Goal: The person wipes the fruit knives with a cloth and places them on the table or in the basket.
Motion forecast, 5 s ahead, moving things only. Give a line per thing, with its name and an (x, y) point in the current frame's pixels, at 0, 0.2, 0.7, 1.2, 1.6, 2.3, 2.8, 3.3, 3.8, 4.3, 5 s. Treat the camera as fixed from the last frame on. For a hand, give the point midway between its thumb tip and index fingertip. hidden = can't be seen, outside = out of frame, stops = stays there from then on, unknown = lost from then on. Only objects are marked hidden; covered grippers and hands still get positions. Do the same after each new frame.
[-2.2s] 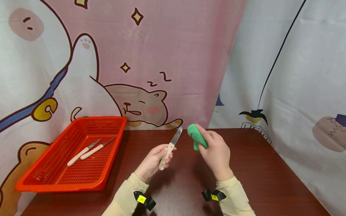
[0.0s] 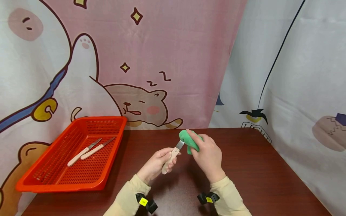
green cloth: (189, 140) (190, 139) (195, 137) (199, 136) (201, 134) (184, 142) (179, 146) (181, 145) (187, 141) (193, 138) (201, 135)
right hand: (193, 139) (195, 138) (199, 136) (204, 134) (207, 133) (189, 142) (183, 145) (185, 144) (192, 140) (197, 137) (206, 134)

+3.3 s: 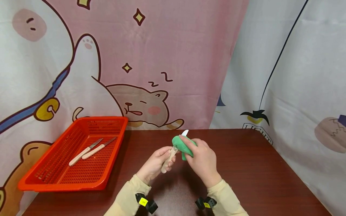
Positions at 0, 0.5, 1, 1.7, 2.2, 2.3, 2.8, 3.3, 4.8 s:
fruit knife with cream handle: (174, 151) (176, 152) (177, 154) (174, 150) (167, 144) (166, 143) (166, 141) (169, 144) (172, 146)
green cloth: (182, 146) (189, 141) (194, 139) (202, 135) (201, 136) (201, 136) (193, 138) (179, 147) (197, 138)
left hand: (179, 152) (181, 155) (182, 156) (179, 154) (170, 147) (168, 145) (165, 141) (169, 145) (174, 146)
right hand: (186, 144) (193, 141) (199, 138) (207, 134) (206, 134) (205, 134) (198, 137) (184, 146) (202, 137)

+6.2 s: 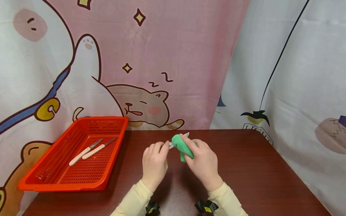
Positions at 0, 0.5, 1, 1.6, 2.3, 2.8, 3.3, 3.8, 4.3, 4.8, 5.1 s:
green cloth: (182, 146) (179, 147) (184, 145) (193, 140) (198, 137) (203, 136) (208, 134) (191, 140) (179, 147) (179, 148) (182, 146)
right hand: (187, 144) (184, 147) (189, 143) (198, 138) (203, 136) (208, 135) (212, 131) (197, 138) (183, 146) (184, 146) (186, 145)

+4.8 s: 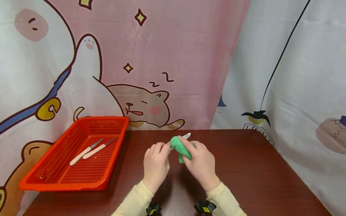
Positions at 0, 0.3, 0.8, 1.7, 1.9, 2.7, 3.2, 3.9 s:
fruit knife with cream handle: (171, 148) (172, 147) (172, 148) (141, 137) (128, 134) (104, 132) (103, 141) (103, 146)
green cloth: (180, 148) (183, 146) (190, 142) (205, 145) (211, 147) (217, 150) (214, 151) (205, 153)
left hand: (173, 148) (173, 148) (172, 148) (140, 140) (129, 138) (107, 134) (106, 143) (106, 148)
right hand: (184, 146) (187, 144) (196, 141) (209, 144) (215, 145) (221, 148) (218, 150) (210, 151)

